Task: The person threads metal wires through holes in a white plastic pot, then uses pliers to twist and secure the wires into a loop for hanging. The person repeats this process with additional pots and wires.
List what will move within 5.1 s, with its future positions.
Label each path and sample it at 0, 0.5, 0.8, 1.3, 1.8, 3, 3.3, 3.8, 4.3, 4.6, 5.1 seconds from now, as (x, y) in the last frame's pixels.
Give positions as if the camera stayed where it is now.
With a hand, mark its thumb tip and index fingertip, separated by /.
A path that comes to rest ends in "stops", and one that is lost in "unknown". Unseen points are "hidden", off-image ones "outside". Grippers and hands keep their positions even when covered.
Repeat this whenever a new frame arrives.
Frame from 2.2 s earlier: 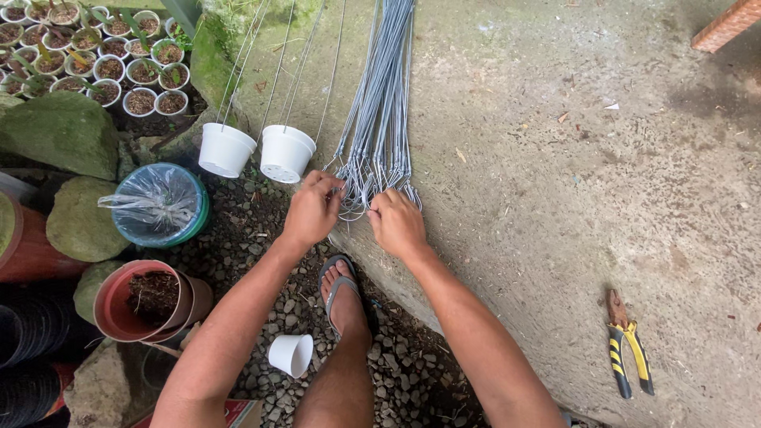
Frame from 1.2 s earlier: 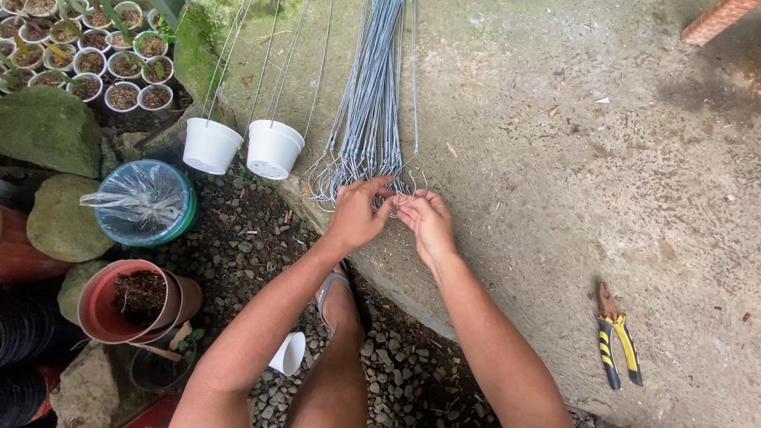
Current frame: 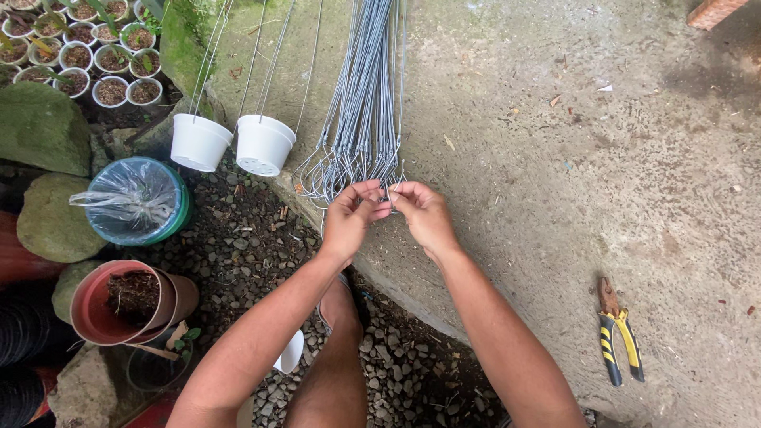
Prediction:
three-strand wire pot hanger with hook: (401, 95) (400, 93) (399, 92) (399, 91) (395, 97) (601, 359) outside outside outside outside outside
left hand: (384, 189)/(385, 173) (389, 185)/(392, 172) (391, 184)/(397, 173) (380, 205)/(384, 196) (365, 184)/(369, 175) (601, 405)/(610, 383) outside outside outside outside outside
right hand: (386, 188)/(383, 184) (383, 187)/(385, 176) (387, 204)/(387, 186) (396, 194)/(396, 185) (379, 215)/(385, 194) unknown

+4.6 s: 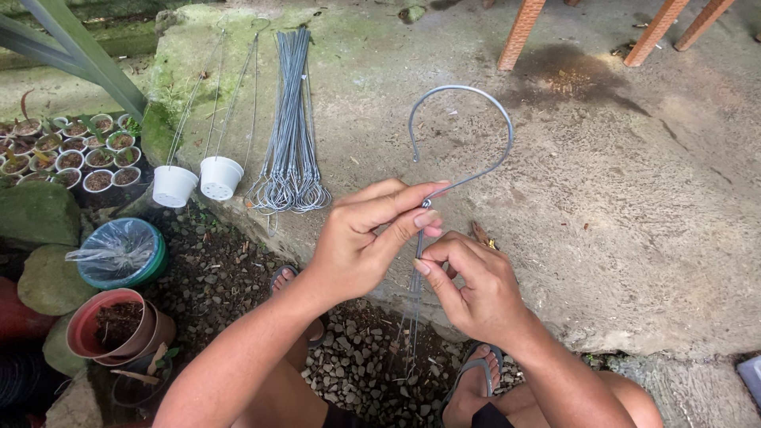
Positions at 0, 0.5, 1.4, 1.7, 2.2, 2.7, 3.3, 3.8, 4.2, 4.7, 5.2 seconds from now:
three-strand wire pot hanger with hook: (419, 256) (394, 244) (394, 243) (392, 248) (377, 245) (396, 251) (380, 241) (373, 242) (352, 212) (394, 157) (396, 187)
left hand: (423, 218)/(440, 187) (396, 197)/(408, 169) (397, 205)/(410, 188) (401, 218)/(412, 194) (382, 207)/(394, 188) (387, 210)/(403, 176) (375, 201)/(391, 172) (365, 194)/(379, 176) (332, 142)/(349, 111) (378, 193)/(365, 176) (377, 258)/(351, 248)
right hand: (419, 264)/(427, 261) (407, 250)/(414, 250) (400, 258)/(407, 248) (395, 258)/(403, 253) (395, 253)/(403, 250) (404, 271)/(400, 258) (384, 272)/(387, 260) (377, 278)/(378, 269) (393, 368)/(386, 360) (411, 324)/(402, 316) (389, 196)/(384, 197)

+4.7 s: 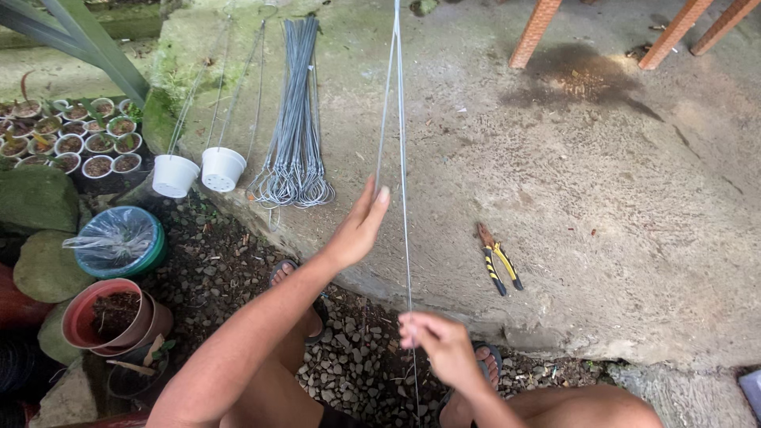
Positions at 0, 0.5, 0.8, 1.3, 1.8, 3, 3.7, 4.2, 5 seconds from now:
three-strand wire pot hanger with hook: (402, 155) (402, 185) (402, 188) (393, 212) (389, 227) (391, 235) (398, 256) stops
yellow and black pliers: (493, 253) (493, 253) (493, 253) (493, 253) (493, 253) (472, 329) (455, 340) stops
left hand: (385, 192)/(371, 173) (380, 257)/(354, 245) (400, 263)/(408, 267) (401, 285)/(409, 281) (392, 297)/(399, 291) (397, 315)/(407, 319) (407, 327)/(418, 335) stops
right hand: (412, 326)/(403, 317) (395, 194)/(389, 195) (390, 189)/(384, 189) (427, 318)/(443, 317) (461, 314)/(472, 309) (482, 361)/(471, 363) (480, 381)/(465, 369) (480, 383)/(463, 372) (477, 383)/(474, 382)

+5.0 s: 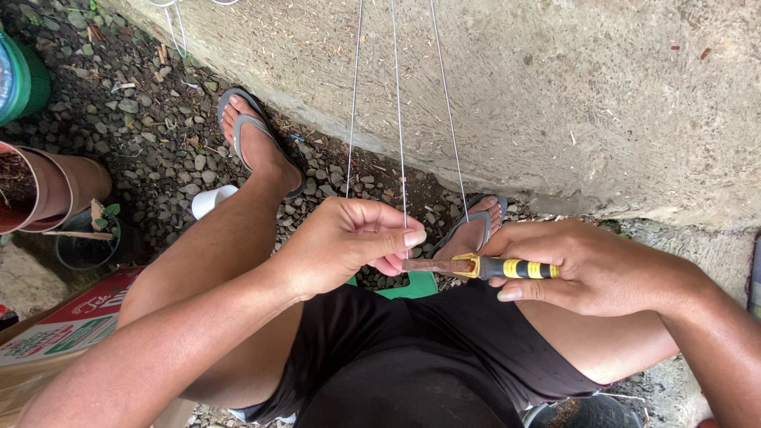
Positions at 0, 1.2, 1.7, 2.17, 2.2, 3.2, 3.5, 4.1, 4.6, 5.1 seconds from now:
three-strand wire pot hanger with hook: (400, 119) (398, 124) (400, 121) (386, 127) (385, 127) (384, 134) stops
yellow and black pliers: (478, 266) (465, 274) (465, 265) (461, 264) (463, 264) (453, 278) (457, 280) (453, 282) (449, 276) (449, 269)
left hand: (410, 236)/(419, 235) (406, 251)/(417, 242) (406, 251)/(411, 242) (396, 248)/(402, 241) (395, 249)/(401, 242) (388, 258)/(397, 247) (389, 259)/(398, 250) (390, 261)/(397, 251) (391, 262)/(396, 252) (389, 255)/(392, 246)
right hand: (500, 300)/(493, 289) (492, 273)/(479, 244) (492, 253)/(493, 229) (491, 276)/(474, 262) (488, 285)/(475, 272) (478, 282)/(509, 310) (479, 283)/(519, 302) (480, 319)/(512, 299) (465, 312)/(476, 292) (462, 296)/(454, 274)

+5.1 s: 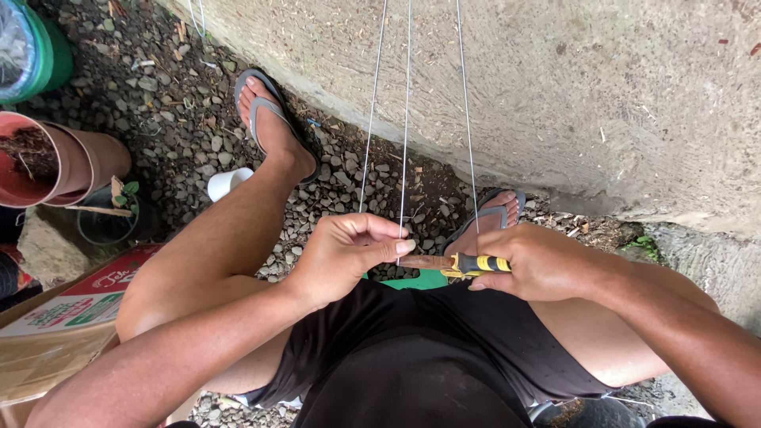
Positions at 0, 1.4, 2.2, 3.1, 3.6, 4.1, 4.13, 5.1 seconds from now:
three-strand wire pot hanger with hook: (405, 125) (393, 87) (375, 84) (413, 84) (417, 80) (419, 105) (419, 105) (426, 109)
yellow and black pliers: (461, 265) (580, 96) (580, 96) (580, 96) (575, 93) (482, 264) (483, 266) (488, 259)
left hand: (401, 247)/(404, 238) (387, 228)/(393, 219) (367, 201)/(373, 192) (404, 222)/(417, 209) (403, 225)/(418, 213) (409, 230)/(422, 227) (409, 231)/(423, 227) (422, 232)/(431, 230)
right hand: (473, 293)/(465, 269) (431, 191)/(444, 185) (489, 160)/(473, 170) (466, 151)/(485, 137) (559, 107)/(599, 85) (490, 288)/(479, 274) (490, 291)/(480, 278) (493, 287)/(487, 276)

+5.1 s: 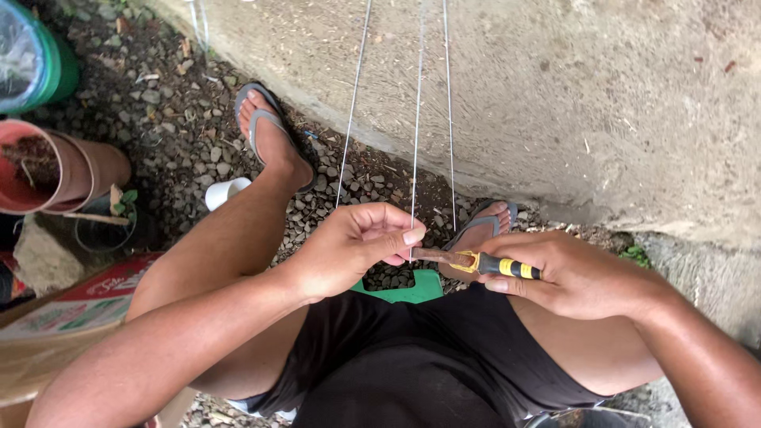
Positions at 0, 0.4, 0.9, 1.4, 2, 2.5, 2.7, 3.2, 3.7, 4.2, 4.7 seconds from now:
three-strand wire pot hanger with hook: (417, 119) (416, 132) (416, 127) (415, 123) (415, 121) (414, 120) (413, 119) (412, 121) (412, 119) (408, 120) (404, 138)
yellow and black pliers: (478, 263) (475, 267) (476, 267) (474, 264) (474, 267) (472, 268) (471, 267) (465, 263) (461, 266) (460, 260) (468, 296)
left hand: (413, 236)/(423, 235) (411, 239)/(420, 240) (412, 236)/(419, 239) (412, 235)/(419, 236) (413, 240)/(419, 240) (411, 242)/(416, 241) (412, 241)/(416, 241) (409, 240)/(415, 236) (405, 241)/(413, 232) (402, 244)/(409, 234) (392, 254)/(402, 241)
right hand: (483, 292)/(478, 281) (488, 294)/(476, 279) (490, 295)/(477, 281) (486, 293)/(473, 279) (486, 298)/(481, 275) (485, 298)/(475, 277) (482, 297)/(473, 275) (474, 289)/(468, 260) (499, 260)/(474, 235) (480, 260)/(490, 244) (479, 310)/(481, 324)

